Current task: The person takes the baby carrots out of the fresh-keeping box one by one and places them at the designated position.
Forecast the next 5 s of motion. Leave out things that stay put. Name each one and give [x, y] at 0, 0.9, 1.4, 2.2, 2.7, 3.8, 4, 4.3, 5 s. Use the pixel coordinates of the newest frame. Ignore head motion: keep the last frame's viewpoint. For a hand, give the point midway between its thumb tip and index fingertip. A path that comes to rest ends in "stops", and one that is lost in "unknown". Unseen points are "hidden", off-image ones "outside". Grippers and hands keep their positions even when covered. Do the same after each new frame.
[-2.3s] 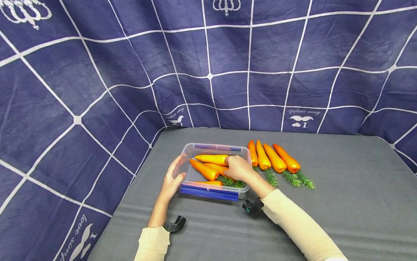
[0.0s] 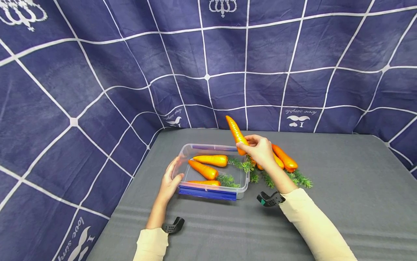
orange carrot with green leaves: [237, 136] [275, 138] [292, 144] [300, 153] [296, 156] [297, 160] stops
right hand: [239, 142] [277, 146] [295, 151] [307, 159] [303, 162] [291, 149] [282, 146] [268, 144] [237, 143]

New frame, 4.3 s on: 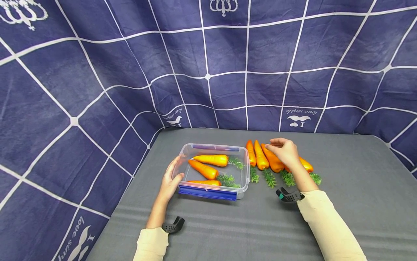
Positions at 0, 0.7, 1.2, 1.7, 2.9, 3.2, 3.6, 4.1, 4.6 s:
yellow-orange carrot with green leaves: [212, 159] [212, 159] [212, 159] [211, 159] [209, 160] [207, 156] [212, 147] [223, 141] [240, 138]
right hand: [268, 144] [237, 143] [221, 151] [215, 161] [214, 165] [212, 162] [216, 154] [228, 148] [245, 146]

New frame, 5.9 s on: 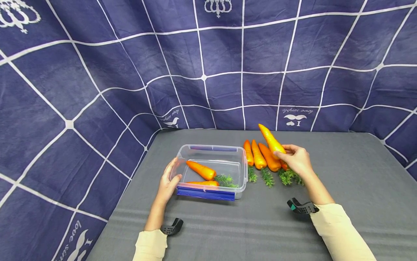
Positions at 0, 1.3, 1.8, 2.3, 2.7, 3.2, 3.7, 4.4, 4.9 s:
yellow-orange carrot with green leaves: [273, 143] [306, 148] [309, 155] [307, 157] stops
right hand: [278, 150] [314, 155] [319, 161] [317, 164] [317, 163] [309, 152] [283, 148] [255, 149] [233, 151]

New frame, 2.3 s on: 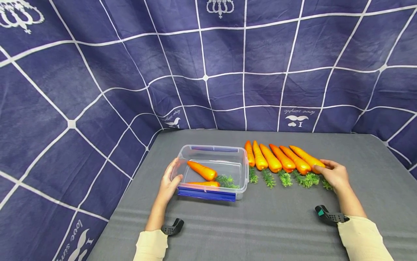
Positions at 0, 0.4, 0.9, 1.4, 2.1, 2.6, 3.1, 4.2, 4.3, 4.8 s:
right hand: [319, 165] [319, 165] [311, 153] [285, 149] [256, 150] [234, 152] [213, 159] [205, 176] [205, 176] [205, 172]

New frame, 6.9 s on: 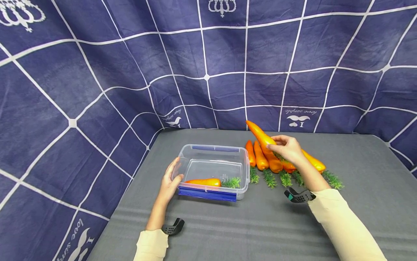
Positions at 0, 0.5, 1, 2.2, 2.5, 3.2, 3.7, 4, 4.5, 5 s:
orange carrot with green leaves: [262, 136] [277, 140] [293, 142] [327, 149] [327, 154] [321, 159] stops
right hand: [268, 143] [284, 145] [300, 148] [338, 156] [339, 160] [334, 165] [332, 160] [319, 152] [286, 149] [255, 153]

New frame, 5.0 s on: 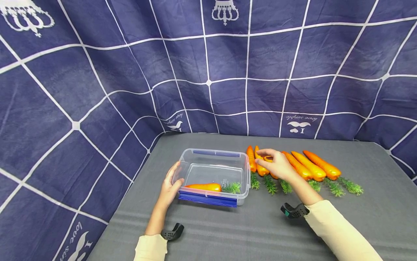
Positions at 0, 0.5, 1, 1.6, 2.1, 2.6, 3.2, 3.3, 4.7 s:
orange carrot with green leaves: [206, 188] [206, 188] [206, 188] [206, 188] [204, 188] [202, 185] [205, 168] [207, 165] [241, 155]
right hand: [256, 158] [235, 164] [218, 170] [208, 185] [210, 193] [209, 189] [211, 171] [213, 169] [248, 160]

